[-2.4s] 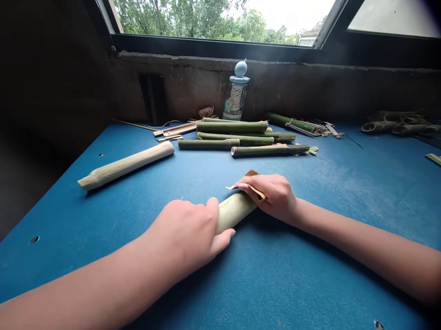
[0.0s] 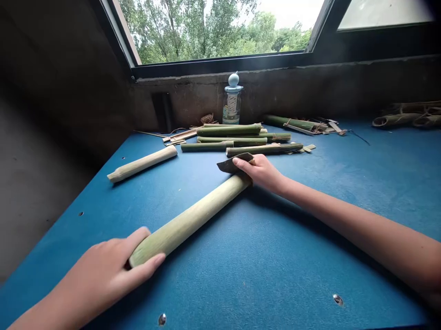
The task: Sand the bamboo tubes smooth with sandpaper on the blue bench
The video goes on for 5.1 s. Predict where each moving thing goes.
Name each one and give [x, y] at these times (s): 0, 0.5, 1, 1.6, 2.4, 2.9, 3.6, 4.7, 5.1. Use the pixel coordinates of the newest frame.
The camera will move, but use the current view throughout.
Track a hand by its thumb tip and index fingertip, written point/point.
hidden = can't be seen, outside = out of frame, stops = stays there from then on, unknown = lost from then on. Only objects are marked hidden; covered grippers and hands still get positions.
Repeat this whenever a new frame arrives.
pale peeled bamboo tube: [196, 216] [227, 180] [230, 181] [228, 182] [230, 182] [227, 183] [229, 183] [227, 185] [226, 186]
tan sheet of sandpaper: [236, 163] [218, 180] [210, 199] [209, 203] [212, 201] [217, 187] [203, 198] [209, 186] [202, 193]
left hand: [169, 244]/[154, 247] [216, 202]/[195, 217] [212, 220]/[194, 212] [209, 220]/[196, 212] [207, 220]/[194, 215] [210, 221]/[190, 215] [205, 222]/[188, 222] [209, 223]/[189, 217] [207, 222]/[191, 213]
right hand: [234, 161]/[239, 171] [217, 181]/[212, 178] [214, 207]/[200, 199] [209, 208]/[198, 201] [209, 214]/[196, 206] [220, 195]/[212, 183] [210, 230]/[197, 201] [218, 204]/[207, 194] [209, 208]/[195, 202]

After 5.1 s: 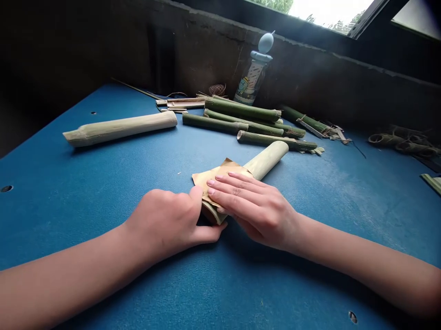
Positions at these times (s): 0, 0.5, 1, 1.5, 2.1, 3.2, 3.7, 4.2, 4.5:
tan sheet of sandpaper: [220, 184] [225, 178] [233, 185] [231, 185] [245, 190] [244, 184] [253, 190] [265, 146] [232, 185]
left hand: [216, 220]/[192, 205] [218, 221]/[190, 208] [213, 222]/[192, 211] [211, 221]/[192, 211] [214, 220]/[191, 211] [216, 219]/[191, 212] [215, 218]/[187, 213] [218, 223]/[188, 213] [214, 220]/[187, 219]
right hand: [229, 206]/[210, 196] [244, 202]/[224, 187] [240, 220]/[214, 200] [239, 224]/[211, 203] [239, 219]/[214, 198] [248, 221]/[216, 208] [246, 232]/[219, 212] [266, 171]/[235, 163] [235, 211]/[205, 201]

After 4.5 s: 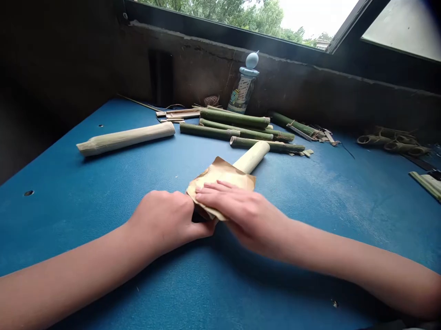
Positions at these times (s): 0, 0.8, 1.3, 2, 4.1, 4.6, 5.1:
pale peeled bamboo tube: [233, 178] [228, 180] [229, 170] [225, 171] [222, 173] [219, 166] [113, 46]
tan sheet of sandpaper: [220, 185] [252, 146] [260, 134] [219, 169] [253, 137] [263, 134] [260, 137]
left hand: [208, 219]/[184, 219] [209, 217]/[181, 213] [201, 201]/[182, 195] [197, 200]/[173, 192] [198, 212]/[174, 204] [185, 197]/[159, 191] unknown
right hand: [224, 207]/[197, 200] [249, 162]/[233, 158] [250, 154]/[235, 149] [239, 179]/[215, 176] [250, 146]/[241, 140] [262, 144]/[254, 150] [264, 143]/[257, 147]

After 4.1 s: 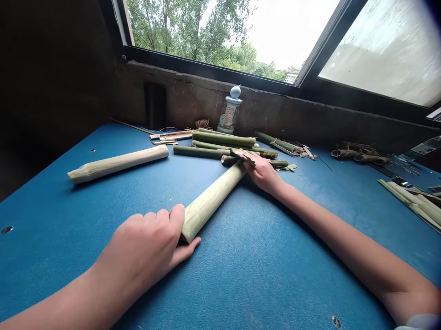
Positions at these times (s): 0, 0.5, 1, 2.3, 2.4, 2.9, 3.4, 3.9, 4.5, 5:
pale peeled bamboo tube: [217, 193] [214, 186] [128, 104] [205, 196] [205, 198] [214, 211] [211, 208] [215, 215] [209, 208] [204, 208]
tan sheet of sandpaper: [243, 157] [252, 153] [250, 156] [225, 176] [233, 167] [239, 161] [226, 167] [233, 165] [230, 162] [219, 174]
left hand: [196, 235]/[170, 228] [182, 220]/[155, 215] [148, 18]/[170, 71] [185, 220]/[181, 207] [189, 226]/[184, 210] [202, 257]/[195, 218] [191, 257]/[205, 227] [198, 289]/[205, 249] [190, 249]/[196, 217] [187, 243]/[165, 240]
right hand: [241, 165]/[233, 159] [251, 162]/[245, 168] [254, 161]/[247, 165] [235, 183]/[218, 174] [239, 177]/[224, 171] [242, 169]/[230, 164] [231, 179]/[219, 177] [238, 170]/[227, 162] [233, 173]/[220, 166] [231, 184]/[214, 178]

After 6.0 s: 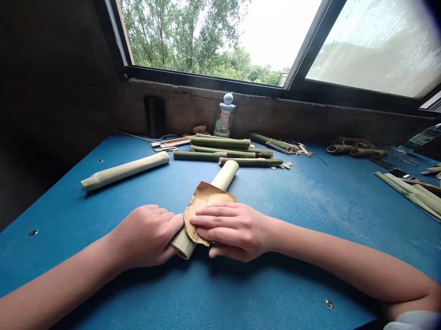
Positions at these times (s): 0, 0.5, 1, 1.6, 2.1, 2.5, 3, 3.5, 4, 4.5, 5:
tan sheet of sandpaper: [207, 211] [214, 181] [223, 175] [221, 184] [212, 190] [199, 217] [205, 199] [208, 201] [210, 194] [205, 202] [233, 172]
left hand: [180, 232]/[175, 233] [181, 230]/[170, 240] [170, 225]/[166, 237] [168, 222]/[162, 234] [169, 229]/[161, 238] [168, 229]/[160, 241] [156, 224]/[163, 231] [165, 225]/[163, 237] [174, 232]/[170, 244] [160, 236]/[157, 247] [181, 240]/[175, 257]
right hand: [215, 245]/[198, 230] [217, 200]/[205, 192] [228, 193]/[214, 186] [230, 195]/[213, 188] [226, 200]/[208, 195] [212, 227]/[195, 217] [220, 205]/[199, 201] [215, 222]/[201, 215] [222, 208]/[203, 206] [218, 218]/[198, 216] [226, 183]/[235, 190]

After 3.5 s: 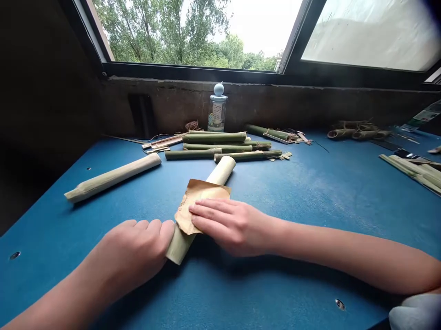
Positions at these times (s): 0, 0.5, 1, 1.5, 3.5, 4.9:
pale peeled bamboo tube: [201, 206] [203, 213] [200, 213] [206, 216] hidden hidden
tan sheet of sandpaper: [201, 205] [203, 197] [198, 206] [227, 169] [214, 181] [243, 186]
left hand: [156, 235]/[155, 249] [166, 242]/[163, 255] [153, 247]/[151, 258] [173, 251]/[168, 270] unknown
right hand: [210, 228]/[195, 221] [217, 211]/[196, 210] [213, 222]/[191, 222] [220, 182]/[231, 189] [209, 199]/[221, 204] [226, 170]/[239, 180]

